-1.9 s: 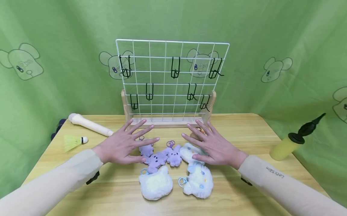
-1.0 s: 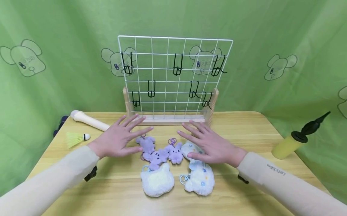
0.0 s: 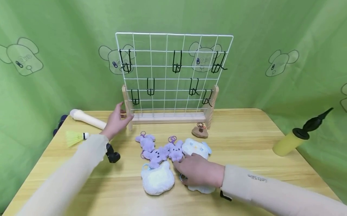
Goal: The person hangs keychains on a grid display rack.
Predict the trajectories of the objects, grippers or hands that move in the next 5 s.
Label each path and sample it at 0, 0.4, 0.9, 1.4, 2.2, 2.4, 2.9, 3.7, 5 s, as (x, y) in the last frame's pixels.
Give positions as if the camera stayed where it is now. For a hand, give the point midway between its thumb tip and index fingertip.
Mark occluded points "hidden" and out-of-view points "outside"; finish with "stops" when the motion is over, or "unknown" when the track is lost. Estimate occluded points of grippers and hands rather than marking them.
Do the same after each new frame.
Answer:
white plush cat keychain: (203, 187) (203, 187) (205, 180) (199, 179) (156, 124) (140, 107) (124, 95) (127, 91) (129, 91)
right hand: (188, 174) (191, 174) (190, 168) (191, 156) (163, 95) (149, 77) (134, 64) (137, 70) (153, 151)

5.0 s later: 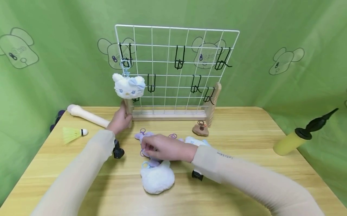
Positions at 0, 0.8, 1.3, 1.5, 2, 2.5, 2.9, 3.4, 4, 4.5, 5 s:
white plush cat keychain: (158, 178) (158, 182) (158, 182) (159, 182) (159, 181) (156, 177) (149, 155) (161, 124) (177, 93) (178, 88) (178, 87)
right hand: (153, 150) (154, 166) (154, 165) (154, 164) (156, 162) (162, 151) (164, 135) (175, 99) (194, 65) (192, 66) (197, 68)

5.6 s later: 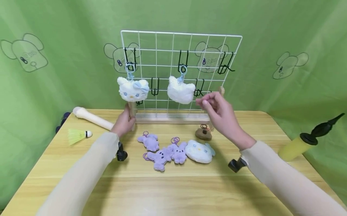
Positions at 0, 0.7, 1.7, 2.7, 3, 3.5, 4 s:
white plush cat keychain: (200, 152) (200, 152) (200, 154) (200, 155) (200, 155) (201, 155) (206, 147)
right hand: (209, 102) (211, 143) (212, 147) (207, 148) (210, 149) (212, 150) (218, 139)

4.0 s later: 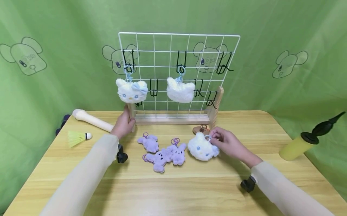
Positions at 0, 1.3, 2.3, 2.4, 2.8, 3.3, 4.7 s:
white plush cat keychain: (203, 148) (225, 88) (220, 85) (220, 86) (221, 93) stops
right hand: (218, 139) (245, 77) (237, 74) (237, 75) (235, 80) (233, 85) (211, 128)

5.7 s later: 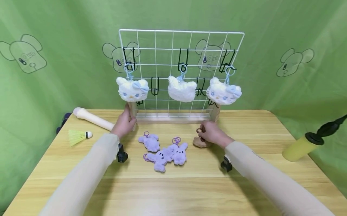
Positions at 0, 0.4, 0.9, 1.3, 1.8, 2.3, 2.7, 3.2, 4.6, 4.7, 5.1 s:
brown plush capybara keychain: (201, 142) (201, 143) (201, 143) (194, 145) (177, 140) (166, 130) (159, 118) (156, 111) (156, 111) (155, 112) (156, 105)
right hand: (208, 133) (205, 132) (204, 132) (197, 130) (185, 124) (174, 113) (168, 102) (167, 95) (167, 97) (168, 98) (173, 109)

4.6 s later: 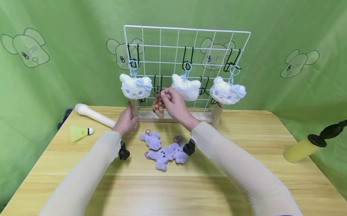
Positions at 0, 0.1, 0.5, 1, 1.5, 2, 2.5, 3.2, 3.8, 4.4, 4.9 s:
purple plush bunny keychain: (181, 154) (181, 154) (181, 154) (181, 154) (181, 154) (181, 154) (181, 154) (185, 149) (200, 119) (199, 111) (197, 110)
right hand: (170, 95) (171, 96) (176, 108) (186, 136) (187, 140) (188, 141) (190, 140) (197, 134) (216, 107) (217, 101) (215, 106)

